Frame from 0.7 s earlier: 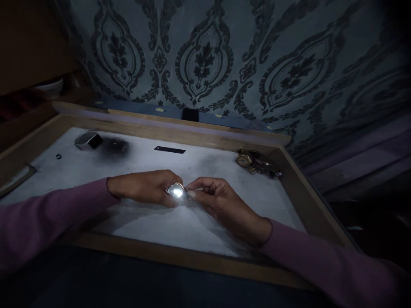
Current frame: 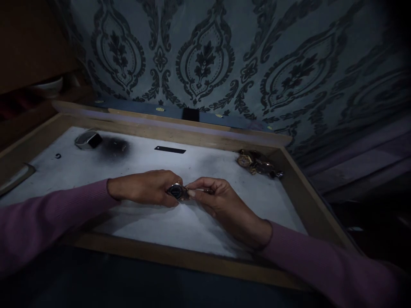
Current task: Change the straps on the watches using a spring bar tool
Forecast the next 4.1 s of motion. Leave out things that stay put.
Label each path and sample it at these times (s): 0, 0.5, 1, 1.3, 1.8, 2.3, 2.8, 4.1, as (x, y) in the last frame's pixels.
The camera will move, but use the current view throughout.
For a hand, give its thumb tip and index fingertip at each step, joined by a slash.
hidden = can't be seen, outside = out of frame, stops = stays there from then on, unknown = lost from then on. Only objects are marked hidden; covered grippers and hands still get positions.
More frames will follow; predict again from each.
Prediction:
right hand: (186, 191)/(187, 190) (187, 189)/(187, 190) (186, 190)/(187, 191) (186, 191)/(186, 191) (181, 198)/(184, 191) (180, 199)/(182, 194) (180, 200)/(182, 193) (183, 195)/(186, 190)

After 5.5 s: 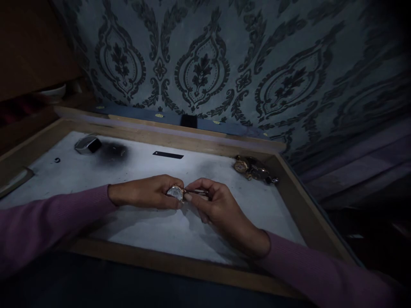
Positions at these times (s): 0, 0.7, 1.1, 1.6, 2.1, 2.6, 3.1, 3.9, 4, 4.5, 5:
silver wristwatch with leather strap: (175, 193) (176, 197) (175, 197) (175, 195) (173, 186) (170, 178) (169, 178) (174, 187) stops
thin metal spring bar tool: (196, 192) (198, 194) (198, 196) (193, 186) (211, 166) (206, 174) (196, 186) hidden hidden hidden hidden
left hand: (187, 207)/(176, 203) (189, 203)/(180, 204) (190, 204)/(181, 208) (188, 198)/(182, 204) (187, 189)/(181, 195) (183, 181)/(178, 186) (184, 177)/(177, 183) (187, 189)/(182, 194) (188, 190)/(181, 196) (188, 191)/(182, 199) (190, 192)/(184, 199)
right hand: (181, 195)/(185, 192) (184, 196)/(188, 194) (183, 197)/(189, 195) (192, 180)/(194, 188) (211, 166)/(210, 162) (209, 173)/(202, 175) (197, 185)/(198, 193) (195, 191)/(206, 202) stops

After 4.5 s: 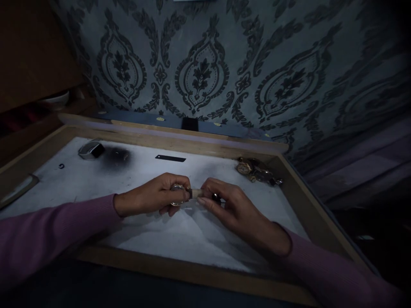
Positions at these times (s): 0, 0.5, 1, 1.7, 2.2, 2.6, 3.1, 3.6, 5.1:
left hand: (193, 196)/(186, 203) (195, 197)/(188, 204) (194, 197)/(189, 204) (195, 197)/(188, 205) (195, 202)/(188, 208) (197, 206)/(187, 210) (197, 205)/(188, 209) (196, 204)/(187, 207) (194, 203)/(187, 205)
right hand: (198, 196)/(209, 207) (199, 197)/(213, 208) (199, 197)/(212, 208) (199, 201)/(208, 212) (200, 206)/(211, 217) stops

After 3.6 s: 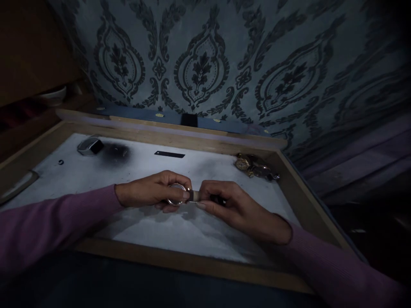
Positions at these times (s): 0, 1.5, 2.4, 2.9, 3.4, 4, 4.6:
left hand: (194, 198)/(186, 201) (192, 197)/(186, 199) (184, 216)/(184, 212) (181, 216)/(185, 213) (193, 209)/(183, 212) (188, 196)/(179, 198) (188, 195)/(179, 200)
right hand: (194, 202)/(208, 211) (196, 202)/(208, 210) (197, 209)/(207, 217) (196, 209)/(206, 217) (196, 210)/(205, 217) (209, 178)/(213, 183) (198, 181)/(195, 185)

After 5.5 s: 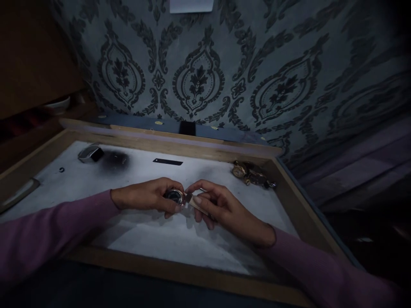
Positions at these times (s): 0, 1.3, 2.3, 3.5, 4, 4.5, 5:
right hand: (192, 196)/(185, 194) (194, 191)/(187, 192) (194, 192)/(187, 193) (194, 198)/(185, 199) (193, 200)/(191, 205) (191, 201)/(189, 207) (190, 203)/(191, 210)

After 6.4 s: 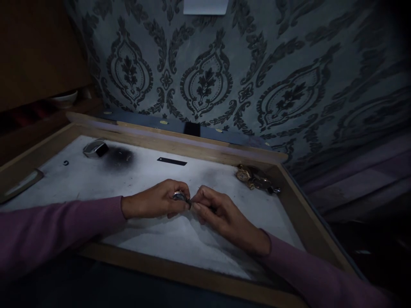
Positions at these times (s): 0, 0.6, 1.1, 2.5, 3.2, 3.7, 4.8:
thin metal spring bar tool: hidden (205, 191) (203, 184) (193, 198) stops
right hand: (192, 204)/(196, 211) (209, 194)/(209, 195) (207, 188)/(209, 191) (196, 199)/(191, 208) (191, 199)/(190, 211) stops

